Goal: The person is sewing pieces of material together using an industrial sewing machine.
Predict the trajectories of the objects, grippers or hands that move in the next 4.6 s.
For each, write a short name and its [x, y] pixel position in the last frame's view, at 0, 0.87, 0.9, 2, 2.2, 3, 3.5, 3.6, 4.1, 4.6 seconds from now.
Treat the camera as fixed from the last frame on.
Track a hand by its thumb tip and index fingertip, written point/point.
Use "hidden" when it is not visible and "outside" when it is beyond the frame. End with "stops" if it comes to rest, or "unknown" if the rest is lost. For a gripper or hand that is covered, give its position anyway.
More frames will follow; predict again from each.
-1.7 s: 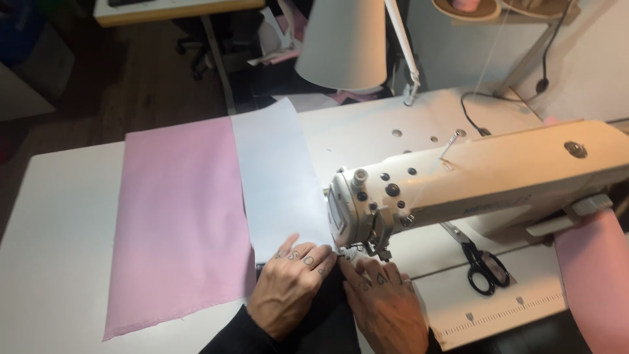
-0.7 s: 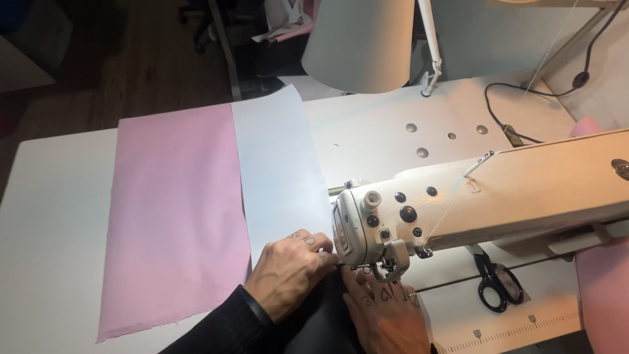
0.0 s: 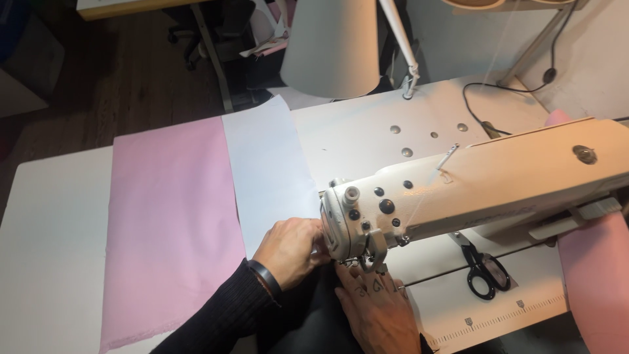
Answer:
left hand: [323, 253]/[332, 248] [335, 251]/[319, 250] [335, 251]/[318, 250] [329, 255]/[321, 255] [306, 242]/[306, 237] [274, 249]/[280, 245] [275, 255]/[274, 251] [275, 254]/[274, 253] [244, 269]/[270, 250] [315, 274]/[319, 249]
right hand: [340, 294]/[340, 262] [339, 294]/[341, 263] [339, 293]/[341, 263] [333, 296]/[334, 263] [334, 298]/[334, 263] [330, 299]/[328, 259] [329, 300]/[326, 268] [330, 300]/[327, 267] [331, 303]/[330, 270] [335, 305]/[332, 268]

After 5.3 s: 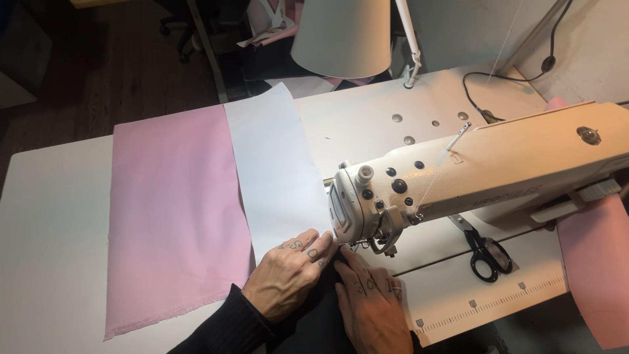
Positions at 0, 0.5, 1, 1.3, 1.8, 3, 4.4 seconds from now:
joined pink, white and black fabric panels: [255, 218] [252, 219] [256, 233] [250, 240] [251, 237] [250, 235] [248, 231]
left hand: [319, 257]/[328, 236] [318, 260]/[316, 246] [317, 266]/[328, 246] [312, 264]/[326, 251] [313, 266]/[329, 252] [312, 264]/[330, 246] [247, 242]/[268, 222]
right hand: [339, 291]/[339, 261] [339, 290]/[338, 266] [338, 294]/[340, 270] [338, 301]/[339, 280] [338, 300]/[340, 287] [339, 298]/[340, 284] [368, 344]/[386, 326]

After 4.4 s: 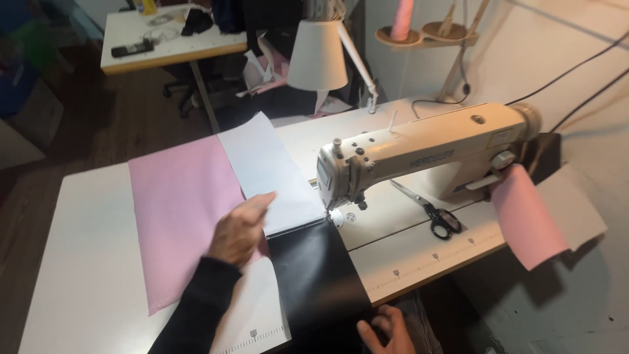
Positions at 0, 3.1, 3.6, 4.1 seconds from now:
joined pink, white and black fabric panels: [258, 218] [242, 251] [239, 253] [248, 250]
left hand: [261, 210]/[276, 198] [306, 247]/[322, 226] [297, 238]/[319, 224] [307, 238]/[319, 225]

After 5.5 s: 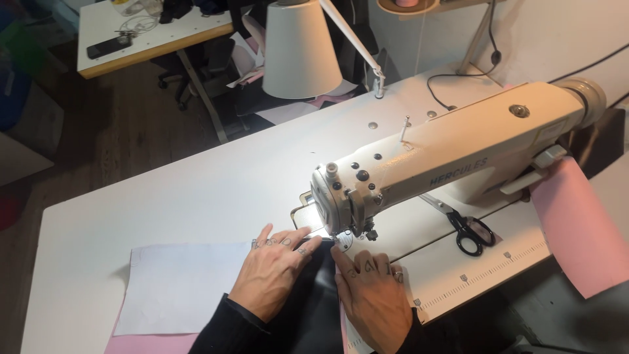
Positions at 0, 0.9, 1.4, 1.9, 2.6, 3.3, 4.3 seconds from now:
joined pink, white and black fabric panels: [236, 293] [240, 284] [236, 278] [238, 262] [238, 281] [245, 281] [235, 300]
left hand: [299, 255]/[320, 241] [314, 256]/[328, 244] [310, 251]/[330, 240] [315, 247]/[330, 242] [311, 252]/[323, 236] [321, 261]/[322, 233] [315, 267]/[326, 245]
right hand: [338, 280]/[334, 246] [339, 287]/[340, 244] [333, 292]/[340, 245] [333, 284]/[341, 242] [334, 283]/[341, 236] [335, 278]/[340, 236] [335, 318]/[336, 281]

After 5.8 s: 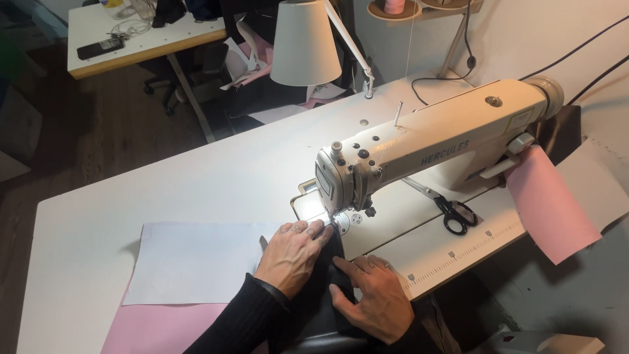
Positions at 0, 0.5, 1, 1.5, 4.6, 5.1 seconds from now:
joined pink, white and black fabric panels: [241, 280] [241, 283] [242, 282] [243, 282] [260, 279] [263, 275]
left hand: [316, 250]/[327, 229] [316, 251]/[327, 227] [317, 249]/[327, 227] [316, 249]/[327, 229] [330, 259]/[338, 230] [330, 256]/[340, 228]

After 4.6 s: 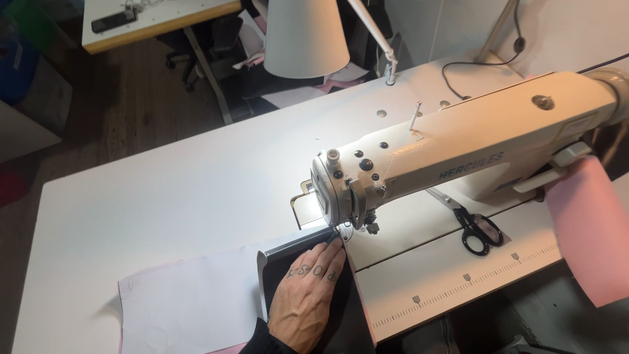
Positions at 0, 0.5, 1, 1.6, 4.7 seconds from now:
joined pink, white and black fabric panels: [248, 300] [249, 298] [248, 308] [246, 316] [252, 322]

